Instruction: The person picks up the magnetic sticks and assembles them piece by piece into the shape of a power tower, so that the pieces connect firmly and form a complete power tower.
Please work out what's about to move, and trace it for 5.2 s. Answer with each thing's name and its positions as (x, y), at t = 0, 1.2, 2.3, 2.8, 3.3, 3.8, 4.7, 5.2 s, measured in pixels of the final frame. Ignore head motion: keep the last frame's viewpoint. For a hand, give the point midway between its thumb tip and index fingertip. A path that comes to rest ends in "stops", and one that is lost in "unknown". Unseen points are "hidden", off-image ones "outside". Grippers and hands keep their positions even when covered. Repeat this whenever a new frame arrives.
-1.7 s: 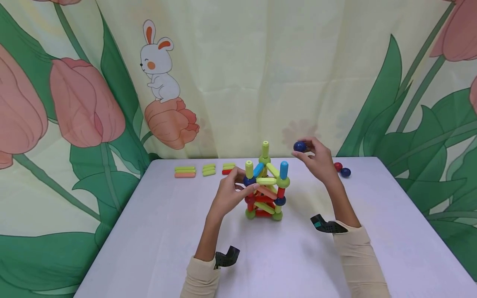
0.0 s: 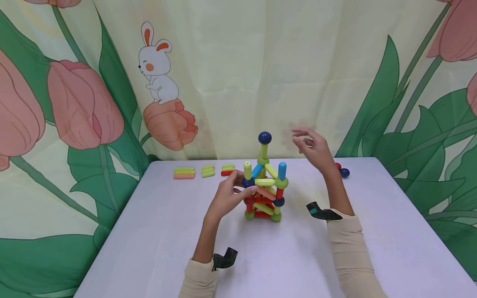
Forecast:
magnetic stick tower: (264, 193) (265, 193) (265, 200) (265, 201) (264, 202) (266, 195) (276, 195) (275, 196)
dark blue ball: (265, 137) (257, 141) (249, 149) (248, 149) (246, 157) (247, 159) (262, 167) (262, 167)
dark blue ball: hidden (317, 174) (285, 156) (284, 158) (284, 157) (270, 141) stops
dark blue ball: (344, 173) (344, 173) (344, 173) (344, 173) (344, 173) (341, 171) (332, 161) (308, 152)
left hand: (255, 183) (252, 189) (253, 182) (255, 190) (257, 200) (263, 196) (270, 205) (266, 208)
right hand: (296, 135) (320, 174) (289, 156) (301, 150) (346, 159) (345, 172) (334, 158) (309, 151)

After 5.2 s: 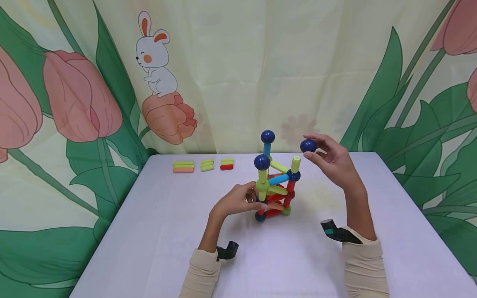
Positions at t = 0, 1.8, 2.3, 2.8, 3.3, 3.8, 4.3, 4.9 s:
dark blue ball: (268, 137) (276, 136) (284, 141) stops
dark blue ball: (308, 147) (299, 159) (299, 168) stops
long pink stick: (183, 170) hidden (183, 173) (242, 154) (263, 153) (269, 158) stops
right hand: (309, 146) (292, 184) (305, 176) (290, 152) (288, 144) (287, 142) (287, 140) (284, 159)

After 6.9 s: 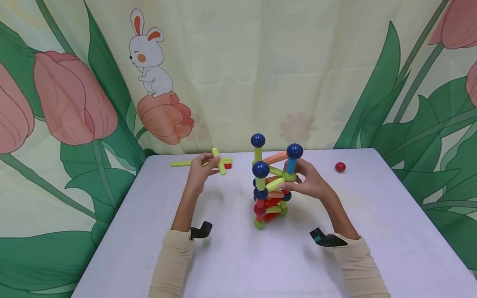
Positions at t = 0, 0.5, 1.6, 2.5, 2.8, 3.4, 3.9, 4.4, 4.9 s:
dark blue ball: (258, 140) (258, 139) (258, 140) (266, 138) (270, 136) (273, 136) (284, 135) stops
dark blue ball: (294, 151) (292, 156) (291, 156) (292, 157) (291, 159) (286, 162) (280, 161) (276, 160) (276, 160)
dark blue ball: (260, 170) (252, 168) (251, 167) (249, 161) (248, 156) (245, 150) (249, 140) stops
long green stick: (219, 161) (244, 159) (257, 159) (260, 161) (260, 158) (259, 156) (265, 151) stops
long green stick: (181, 164) (181, 164) (181, 164) (181, 164) (181, 164) (181, 164) (195, 168) (242, 161) (256, 165)
left hand: (219, 158) (248, 159) (259, 144) (233, 151) (200, 164) (185, 168) (198, 169) (241, 156) (257, 160)
right hand: (285, 177) (281, 182) (280, 183) (280, 183) (278, 183) (272, 176) (270, 176) (279, 177) (302, 157)

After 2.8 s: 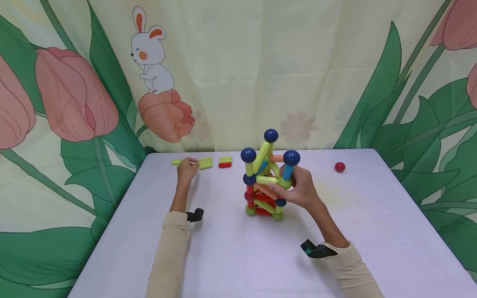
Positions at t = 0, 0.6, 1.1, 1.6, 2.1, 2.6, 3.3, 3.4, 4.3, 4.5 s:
magnetic stick tower: (267, 180) (264, 179) (265, 178) (265, 178) (265, 178) (266, 179) (274, 179) (274, 179) (276, 174) (276, 174)
dark blue ball: (271, 135) (274, 135) (284, 134) (284, 135) (284, 135) (284, 135) (295, 140) (296, 141) (298, 145) (297, 146)
dark blue ball: (291, 158) (286, 161) (280, 160) (276, 159) (276, 159) (276, 160) (275, 161) (274, 161) (263, 153) (263, 154)
dark blue ball: (248, 155) (245, 149) (250, 139) (250, 137) (250, 137) (250, 138) (260, 135) (261, 135) (270, 129) (270, 129)
long green stick: (260, 156) (260, 155) (266, 150) (266, 148) (266, 148) (270, 147) (279, 149) stops
long green stick: (180, 162) (181, 162) (195, 166) (243, 159) (256, 164) (259, 161) (264, 159) (264, 158) (268, 143) (268, 142)
short red stick: (224, 165) (224, 165) (224, 165) (224, 165) (224, 165) (224, 165) (224, 165) (224, 165) (243, 140) (250, 132)
left hand: (200, 162) (186, 167) (198, 168) (242, 155) (257, 159) (260, 156) (226, 167) (225, 168) (246, 144) (253, 137)
right hand: (278, 182) (272, 175) (270, 175) (279, 176) (302, 156) (288, 153) (289, 164) stops

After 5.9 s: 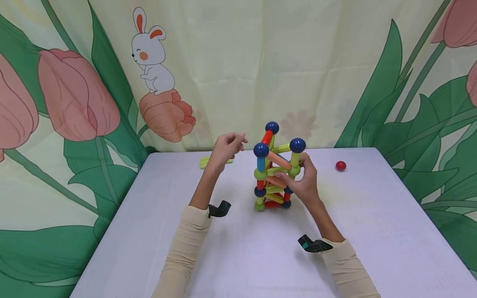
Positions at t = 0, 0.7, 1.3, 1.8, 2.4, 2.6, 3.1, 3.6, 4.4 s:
dark blue ball: (297, 146) (293, 151) (293, 152) (293, 152) (292, 151) (292, 152) (292, 156) (283, 161) (262, 161)
dark blue ball: (261, 150) (257, 144) (256, 144) (256, 144) (255, 143) (255, 143) (258, 145) (263, 137) (267, 135)
dark blue ball: (272, 127) (281, 128) (282, 128) (282, 129) (282, 129) (282, 129) (288, 132) (301, 140) (298, 152)
long green stick: (281, 149) (281, 151) (282, 152) (282, 152) hidden hidden hidden hidden (280, 168)
long green stick: hidden (271, 145) (271, 146) hidden hidden hidden hidden hidden (281, 155)
short red stick: (267, 138) (269, 136) (270, 135) (273, 135) (271, 134) (271, 134) (274, 136) (282, 138) (282, 143)
short green stick: (203, 166) (207, 168) (230, 145) (265, 135) (275, 146) (276, 146) (275, 150) (273, 149) (265, 147)
left hand: (247, 140) (210, 170) (232, 147) (265, 135) (279, 146) (279, 148) (273, 147) (231, 157) (228, 165)
right hand: (287, 167) (280, 167) (281, 169) (297, 168) (289, 154) (288, 156) (287, 156) (294, 162) (287, 171)

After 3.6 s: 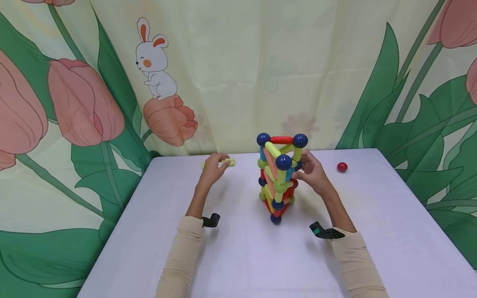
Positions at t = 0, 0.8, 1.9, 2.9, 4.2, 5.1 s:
dark blue ball: (283, 162) (262, 162) (257, 158) (257, 158) stops
dark blue ball: (263, 139) (267, 137) (272, 134) stops
dark blue ball: (300, 141) (298, 153) (295, 155) stops
short green stick: (273, 151) (265, 148) stops
short green stick: (230, 164) (229, 163) (244, 137) (275, 155) stops
left hand: (232, 160) (230, 168) (248, 136) (279, 155) (214, 166) (211, 169)
right hand: (294, 164) (288, 172) (285, 172) (283, 173) stops

